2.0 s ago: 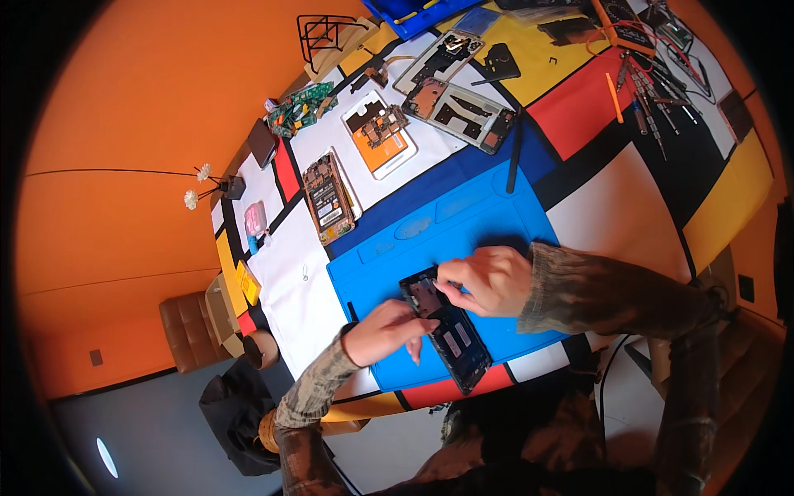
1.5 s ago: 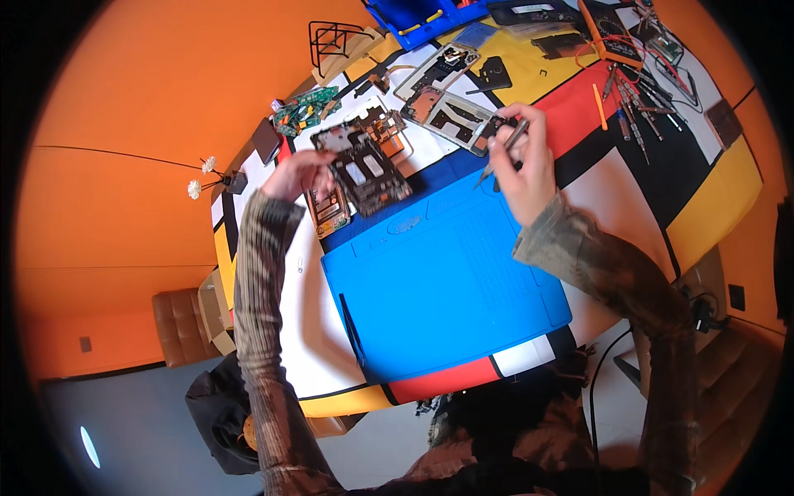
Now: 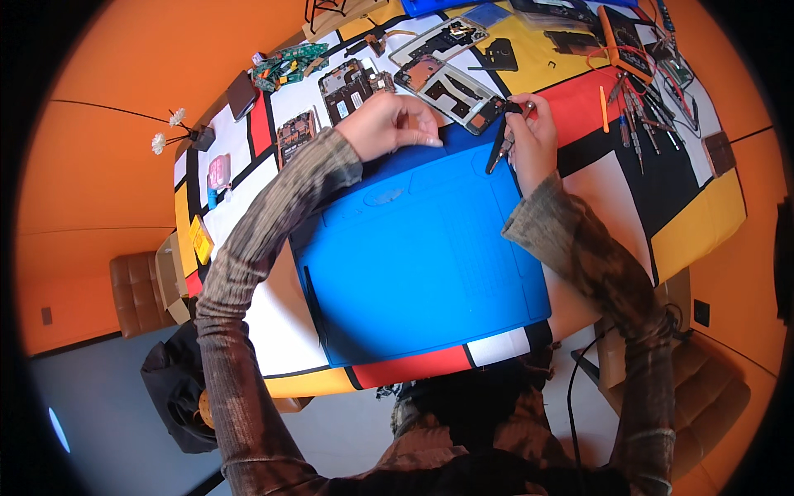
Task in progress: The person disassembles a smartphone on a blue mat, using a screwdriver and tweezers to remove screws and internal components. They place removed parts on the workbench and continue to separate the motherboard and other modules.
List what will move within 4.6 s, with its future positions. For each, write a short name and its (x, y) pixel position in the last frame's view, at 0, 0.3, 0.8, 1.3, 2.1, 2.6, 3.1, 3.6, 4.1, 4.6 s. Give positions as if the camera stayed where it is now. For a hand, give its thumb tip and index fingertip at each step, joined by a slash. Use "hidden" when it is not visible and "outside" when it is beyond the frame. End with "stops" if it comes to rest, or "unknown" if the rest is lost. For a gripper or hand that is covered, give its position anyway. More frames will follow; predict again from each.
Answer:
silver phone chassis with ribbon cable: (450, 92) (450, 92) (457, 88) (456, 84) (414, 282) (403, 283) (409, 280) (409, 279) (398, 276) (398, 276)
silver precision screwdriver: (507, 144) (507, 146) (515, 134) (515, 133) (535, 131) (531, 136) (530, 138) (529, 139) (522, 151) (504, 159)
left hand: (433, 142)/(430, 138) (428, 120)/(426, 130) (445, 98)/(450, 105) (470, 93)/(470, 112) (416, 321)/(422, 315) (400, 290)/(385, 282) (417, 261)/(394, 226) (418, 260)/(397, 230) (323, 277)/(289, 294) (320, 275)/(308, 283)
right hand: (507, 116)/(512, 101) (508, 116)/(512, 101) (501, 108)/(501, 93) (503, 111)/(497, 97) (517, 101)/(500, 97) (510, 107)/(498, 104) (509, 108)/(498, 104) (510, 109)/(498, 103) (494, 114)/(480, 109) (482, 141)/(467, 127)

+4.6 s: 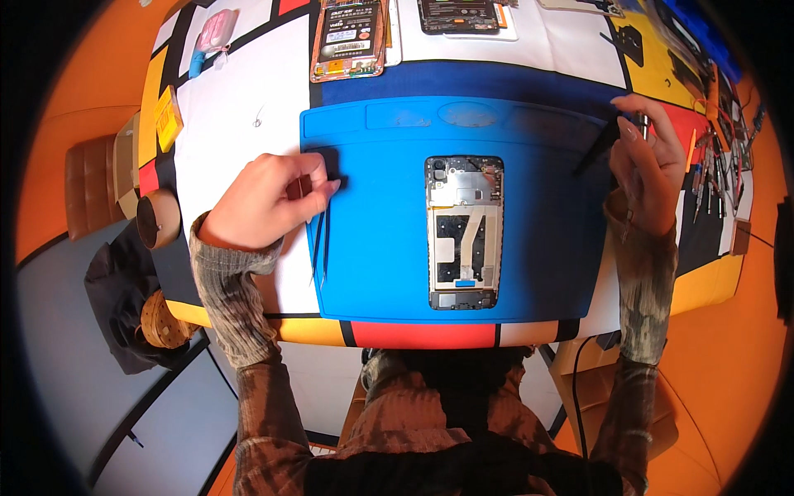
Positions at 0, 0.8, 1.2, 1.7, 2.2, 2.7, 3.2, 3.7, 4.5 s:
silver precision screwdriver: (639, 161) (611, 201) (609, 206) (609, 196) (544, 287) (546, 281) (541, 287) (609, 238) (584, 148)
black straight tweezers: (595, 146) (578, 136) (577, 132) (575, 128) (447, 211) (445, 214) (441, 228) (400, 224) (404, 227)
black curved tweezers: (321, 236) (327, 196) (315, 165) (317, 153) stops
left hand: (335, 194)/(311, 200) (327, 157)/(305, 174) (304, 123)/(291, 143) (319, 97)/(309, 133) (468, 226)/(456, 215) (456, 204)/(459, 206) (439, 215)/(439, 214) (385, 169)/(404, 199) (433, 190)/(440, 191)
right hand: (626, 128)/(614, 102) (580, 167)/(584, 156) (575, 186)/(581, 170) (577, 160)/(572, 156) (502, 284)/(466, 238) (501, 282)/(459, 227) (502, 298)/(452, 231) (588, 159)/(563, 141) (573, 121)/(593, 98)

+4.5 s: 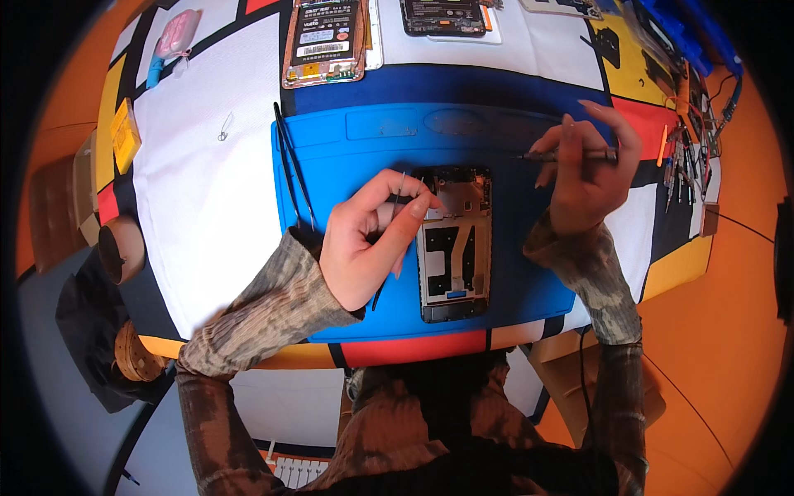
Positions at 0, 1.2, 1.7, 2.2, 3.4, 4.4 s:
silver precision screwdriver: (571, 155) (545, 176) (540, 179) (542, 185) (557, 192) (555, 186)
black straight tweezers: (386, 242) (391, 235) (398, 229) (401, 227) (410, 226) (412, 228)
left hand: (420, 204)/(426, 204) (423, 207)/(431, 201) (427, 207)/(434, 200) (431, 207)/(437, 201) (429, 217)/(432, 211) (429, 222)/(432, 217)
right hand: (560, 129)/(580, 106) (519, 162)/(556, 174) (519, 161)/(556, 178) (518, 175)/(552, 196) (527, 176)/(569, 212) (529, 173)/(584, 189)

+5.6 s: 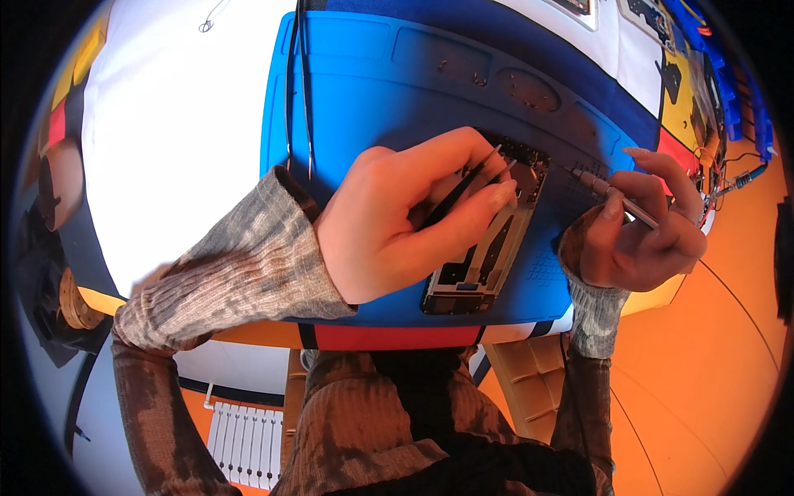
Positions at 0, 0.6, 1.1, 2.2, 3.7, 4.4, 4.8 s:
silver precision screwdriver: (617, 198) (613, 204) (605, 208) stops
left hand: (481, 195)/(483, 190) (490, 204)/(485, 194) (473, 194)/(471, 191) stops
right hand: (608, 186)/(659, 217) (604, 201)/(653, 227) (595, 200)/(626, 243) (588, 203)/(621, 242) (571, 194)/(609, 248) (583, 197)/(633, 235) (586, 200)/(619, 254)

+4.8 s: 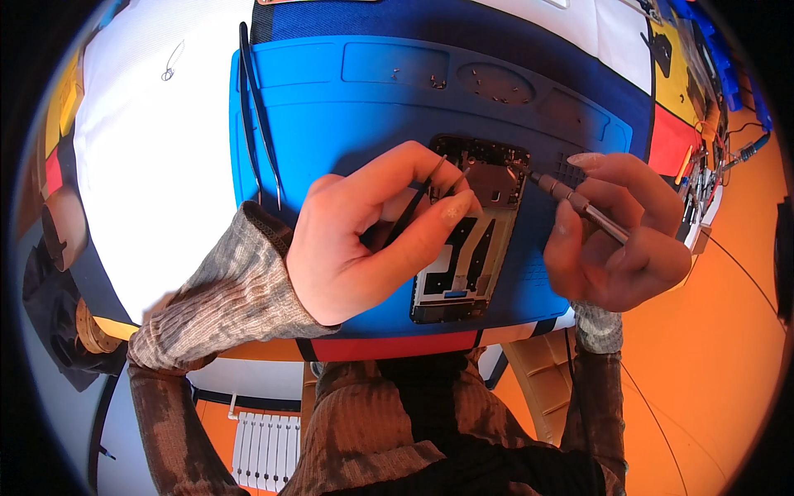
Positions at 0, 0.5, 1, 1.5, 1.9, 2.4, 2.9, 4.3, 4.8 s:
silver precision screwdriver: (584, 207) (587, 207) (584, 205) (592, 212) (587, 207) (586, 222) (586, 207) (621, 132) (610, 172)
black straight tweezers: (407, 215) (407, 215) (408, 216) (410, 216) (410, 214) (434, 224) (431, 228) (475, 138) hidden
left hand: (430, 206)/(433, 198) (431, 207)/(433, 198) (438, 211)/(441, 199) (443, 214)/(443, 200) (434, 208)/(436, 197) (455, 238)/(467, 194) (453, 240)/(452, 222) (521, 168)/(489, 176) (431, 389)/(423, 370)
right hand: (563, 198)/(607, 253) (565, 192)/(613, 245) (565, 195)/(619, 239) (577, 207)/(631, 239) (572, 202)/(616, 242) (604, 226)/(668, 234) (618, 200)/(666, 201) (617, 115)/(645, 130) (586, 149)/(641, 165)

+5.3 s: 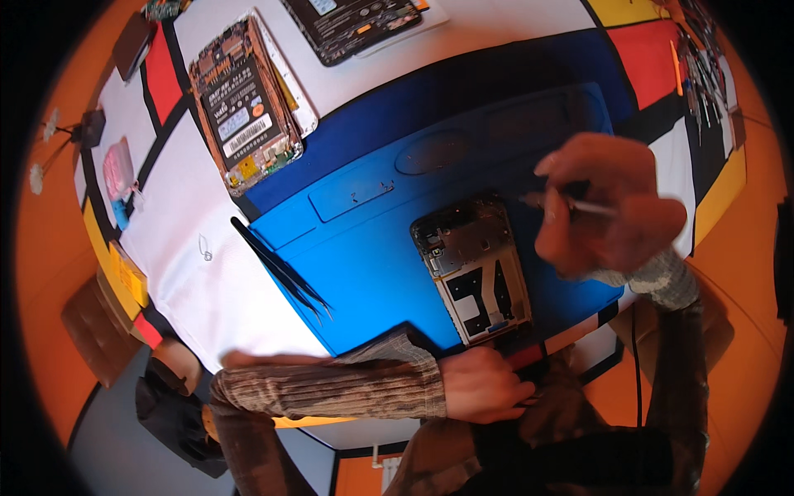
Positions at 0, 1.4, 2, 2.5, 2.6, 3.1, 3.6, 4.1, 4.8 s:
silver precision screwdriver: (568, 203) (550, 217) (547, 217) (556, 212) (565, 205) (568, 194) (564, 129) (542, 126) (531, 129)
left hand: (513, 413)/(509, 392) (525, 414)/(517, 397) (527, 411)/(517, 394) (529, 410)/(516, 392) (525, 407)/(514, 391) (538, 415)/(526, 393) (512, 295)/(498, 321) (435, 216)/(427, 203) (440, 210)/(440, 190)
right hand: (536, 197)/(594, 211) (564, 212)/(613, 235) (564, 199)/(608, 217) (559, 195)/(625, 213) (560, 188)/(638, 200) (582, 165)/(642, 191) (568, 103)/(590, 92) (536, 104)/(557, 96) (524, 100)/(547, 98)

